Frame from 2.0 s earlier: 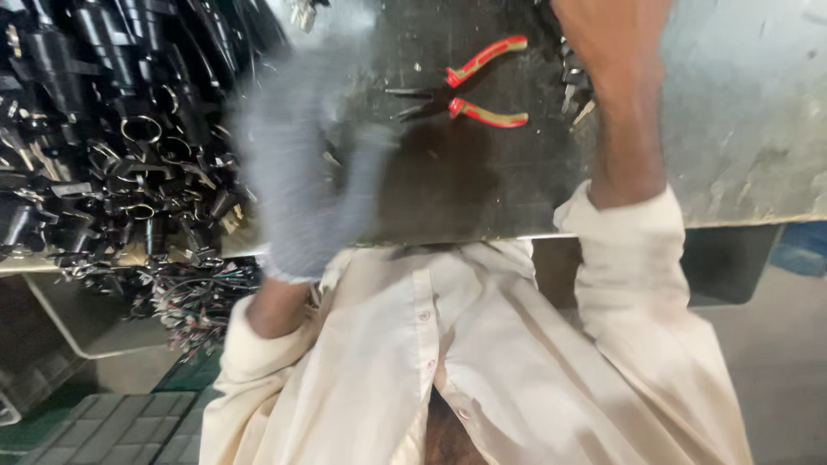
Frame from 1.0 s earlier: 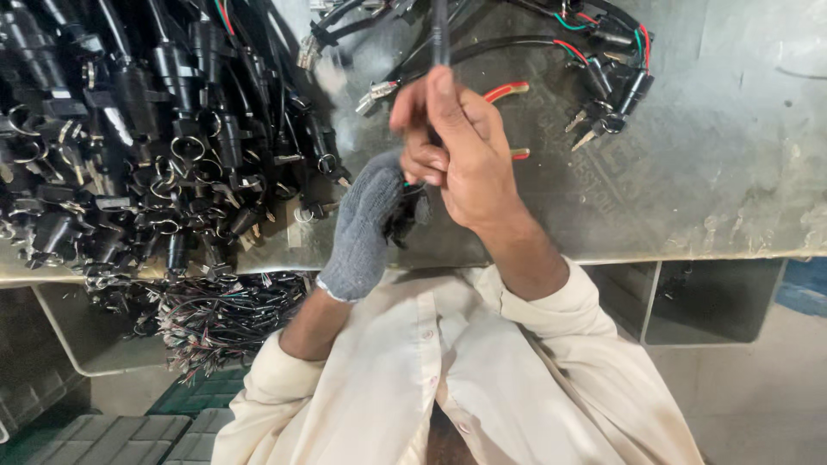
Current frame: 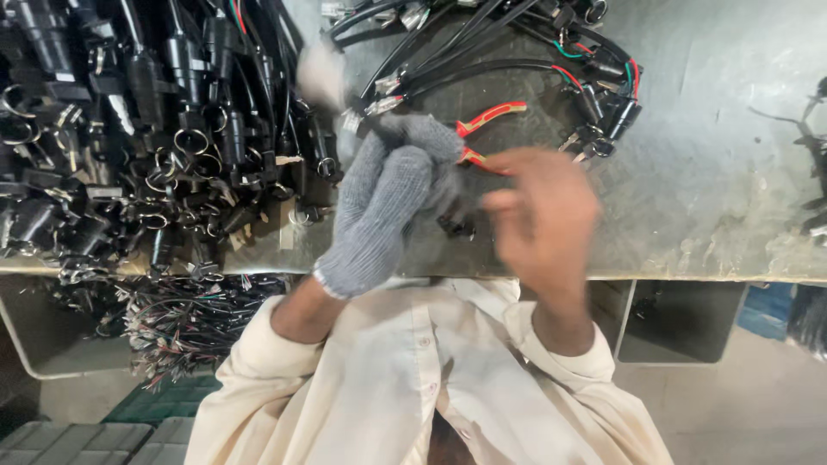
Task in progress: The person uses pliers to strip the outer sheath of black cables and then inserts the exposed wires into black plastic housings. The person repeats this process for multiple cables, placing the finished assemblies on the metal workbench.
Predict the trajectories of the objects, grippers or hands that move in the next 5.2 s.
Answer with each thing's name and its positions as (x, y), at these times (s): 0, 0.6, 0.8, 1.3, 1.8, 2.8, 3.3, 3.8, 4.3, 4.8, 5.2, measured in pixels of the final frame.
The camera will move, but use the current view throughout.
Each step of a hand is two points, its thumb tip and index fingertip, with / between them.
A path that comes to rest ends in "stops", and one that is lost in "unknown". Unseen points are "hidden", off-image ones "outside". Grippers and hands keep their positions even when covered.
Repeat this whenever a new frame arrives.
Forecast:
red and yellow needle-nose pliers: (473, 136) (473, 136) (473, 136) (473, 136) (473, 136) (473, 136) (473, 136) (461, 140) (502, 187) (482, 202) (483, 207)
black ignition switch with cable: (407, 152) (524, 248) (491, 178) (428, 168) (416, 206) (440, 170) (442, 175) (433, 119) (476, 175) (471, 191) (471, 183)
left hand: (454, 191)/(477, 172) (501, 266)/(502, 243) (460, 209)/(461, 194) (458, 172)/(449, 137) (465, 208)/(452, 176) (456, 225)/(463, 181) (466, 226)/(475, 212) (415, 158)/(421, 133) (427, 206)/(439, 162) (456, 246)/(450, 156) (461, 227)/(458, 147)
right hand: (482, 202)/(492, 186) (792, 244)/(698, 262) (793, 120)/(693, 113) (463, 190)/(483, 151) (464, 204)/(476, 164) (459, 205)/(448, 190) (467, 235)/(454, 198) (444, 172)/(479, 112) (472, 181)/(472, 162) (452, 191)/(486, 189) (468, 202)/(485, 180)

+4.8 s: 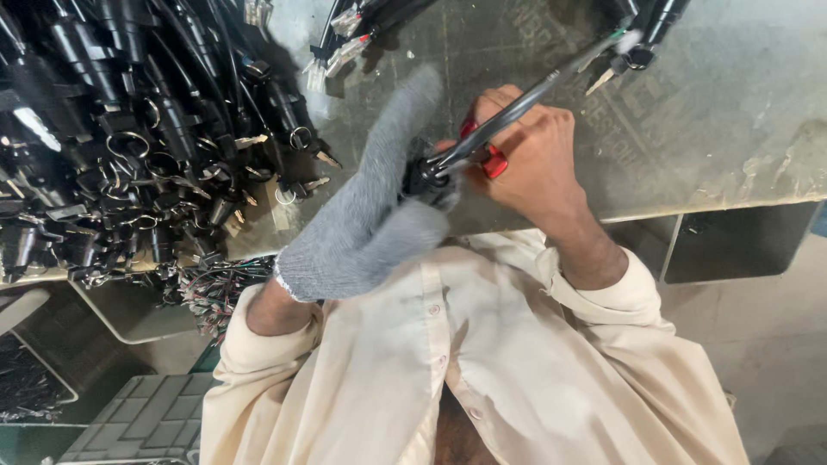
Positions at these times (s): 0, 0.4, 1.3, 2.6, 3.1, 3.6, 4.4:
red and yellow needle-nose pliers: (481, 152) (482, 160) (481, 166) (458, 100) (475, 66) stops
black ignition switch with cable: (452, 155) (454, 143) (463, 128) (324, 135) hidden hidden hidden
black ignition switch with cable: hidden hidden hidden hidden hidden (673, 78) (478, 192)
left hand: (442, 223)/(422, 113) (452, 193)/(428, 103) (430, 175)/(433, 106) (342, 167)/(267, 107) (252, 165)/(149, 133) (418, 235)/(398, 179) (450, 182)/(458, 152)
right hand: (445, 144)/(484, 137) (465, 155)/(480, 128) (476, 155)/(495, 139) (429, 121)/(474, 73) unknown

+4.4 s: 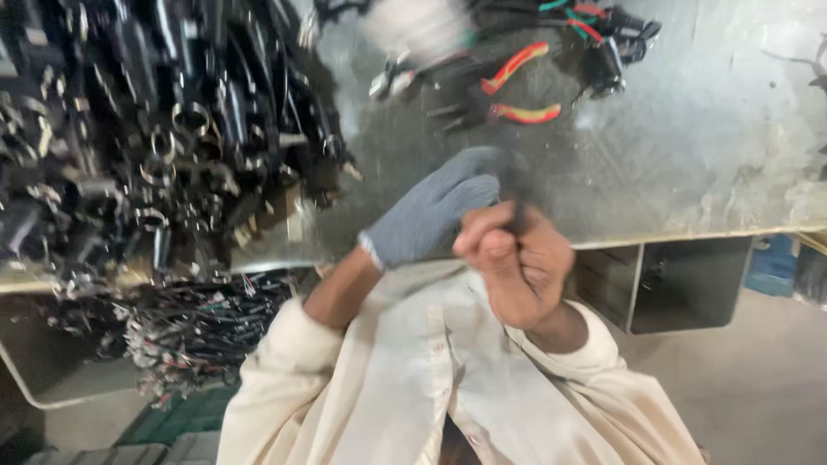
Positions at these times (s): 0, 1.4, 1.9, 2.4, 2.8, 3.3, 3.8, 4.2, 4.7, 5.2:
red and yellow needle-nose pliers: (492, 101) (492, 101) (492, 101) (492, 101) (492, 101) (492, 101) (492, 101) (492, 101) (492, 100) (527, 187)
black ignition switch with cable: (514, 194) (580, 280) (500, 192) (512, 221) (493, 225) (486, 211) (470, 237) (478, 179) (455, 153) (503, 196)
left hand: (481, 190)/(490, 163) (540, 296)/(538, 287) (526, 225)/(530, 193) (529, 235)/(515, 201) (527, 241)/(506, 196) (524, 239)/(519, 190) (513, 270)/(524, 242) (505, 220)/(511, 199) (447, 193)/(453, 170) (461, 237)/(470, 210)
right hand: (495, 236)/(472, 235) (764, 215)/(708, 228) (532, 211)/(502, 208) (560, 225)/(549, 179) (519, 232)/(536, 202) (518, 231)/(504, 211) (493, 260)/(474, 231) (492, 225)/(485, 188) (477, 137)/(506, 66) (497, 192)/(508, 165)

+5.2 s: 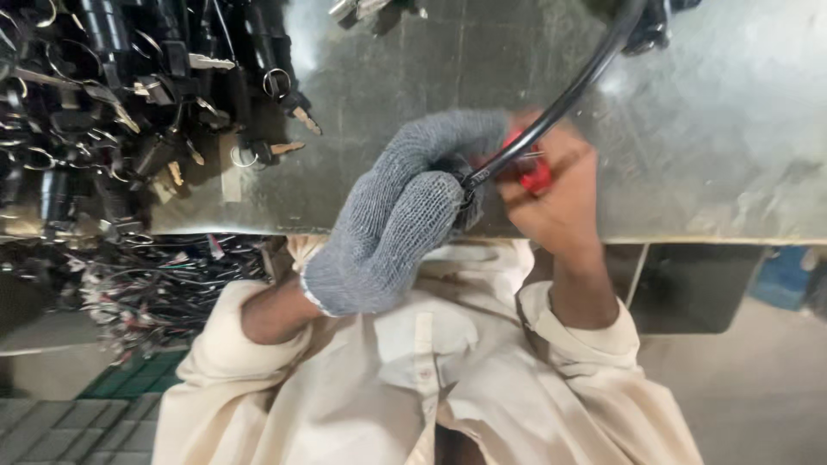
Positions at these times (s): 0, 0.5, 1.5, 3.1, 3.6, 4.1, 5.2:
red and yellow needle-nose pliers: (525, 163) (493, 180) (485, 205) (531, 71) stops
black ignition switch with cable: (488, 171) (472, 201) (498, 159) hidden hidden hidden hidden
black ignition switch with cable: hidden hidden hidden hidden (514, 199) (405, 195) (535, 242)
left hand: (429, 219)/(442, 185) (443, 257)/(442, 172) (438, 209)/(449, 158) (507, 202)/(518, 124) (494, 228)/(497, 188) (362, 135)/(374, 104) (492, 269)/(507, 266)
right hand: (485, 166)/(503, 132) (451, 171)/(483, 156) (466, 208)/(485, 181) unknown

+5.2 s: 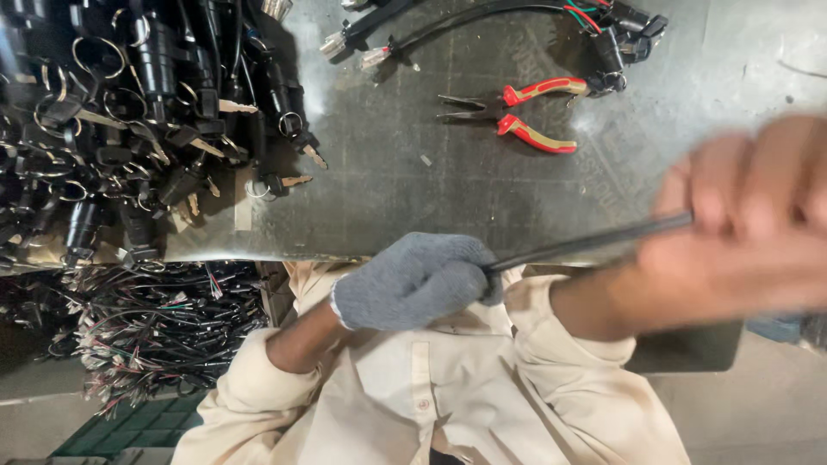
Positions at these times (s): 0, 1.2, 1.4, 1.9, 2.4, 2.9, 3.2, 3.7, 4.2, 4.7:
red and yellow needle-nose pliers: (509, 111) (509, 111) (509, 111) (509, 111) (509, 111) (509, 111) (514, 128) (501, 139) (501, 139) (500, 159)
black ignition switch with cable: (523, 258) (418, 208) (416, 194) (443, 199) (453, 240) (441, 161) (472, 181) (456, 203) (437, 200) (439, 179)
left hand: (485, 285)/(500, 285) (445, 232)/(418, 146) (441, 219)/(410, 152) (459, 242)/(475, 190) (471, 280)/(482, 261) (450, 201)/(452, 155) (453, 213)/(464, 177) (446, 239)/(442, 159) (435, 221)/(432, 184) (407, 196)/(428, 182)
right hand: outside/(784, 186) (452, 232)/(456, 194) (454, 228)/(450, 194) (464, 231)/(458, 229) (481, 275)/(462, 216) (460, 201)/(486, 147) (498, 148)/(534, 109) (472, 205)/(471, 187) (456, 197)/(453, 189) (491, 180)/(526, 142)

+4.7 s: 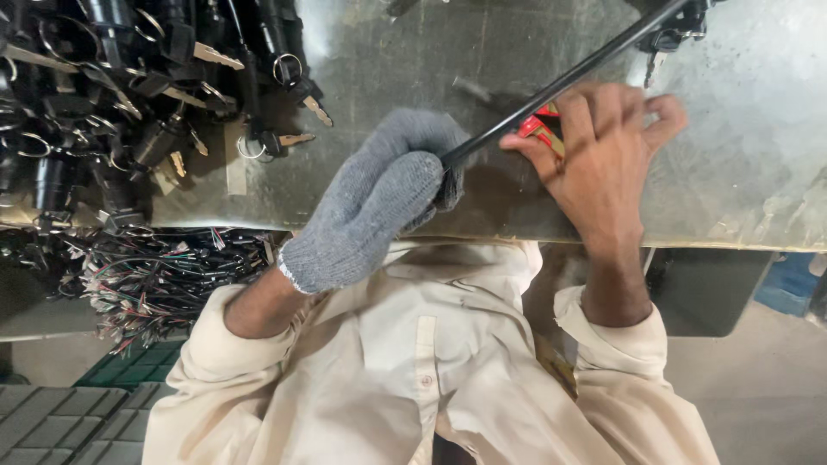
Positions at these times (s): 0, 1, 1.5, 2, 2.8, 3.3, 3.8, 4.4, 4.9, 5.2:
red and yellow needle-nose pliers: (532, 119) (495, 185) (493, 200) (498, 203) (506, 205) (551, 81) stops
black ignition switch with cable: (465, 149) (476, 205) (478, 202) (490, 173) (496, 213) hidden hidden hidden hidden hidden
black ignition switch with cable: hidden hidden hidden hidden hidden hidden hidden (471, 93) (429, 149) (526, 236)
black ignition switch with cable: hidden hidden hidden hidden hidden hidden hidden (509, 149) (677, 149) (816, 53)
left hand: (426, 169)/(451, 150) (452, 256)/(444, 149) (476, 239)/(464, 151) (423, 218)/(453, 164) (448, 251)/(457, 177) unknown
right hand: (519, 143)/(566, 100) (440, 173)/(484, 168) (468, 194)/(490, 174) (481, 203)/(501, 183) (472, 194)/(492, 180) (572, 76)/(615, 46) unknown

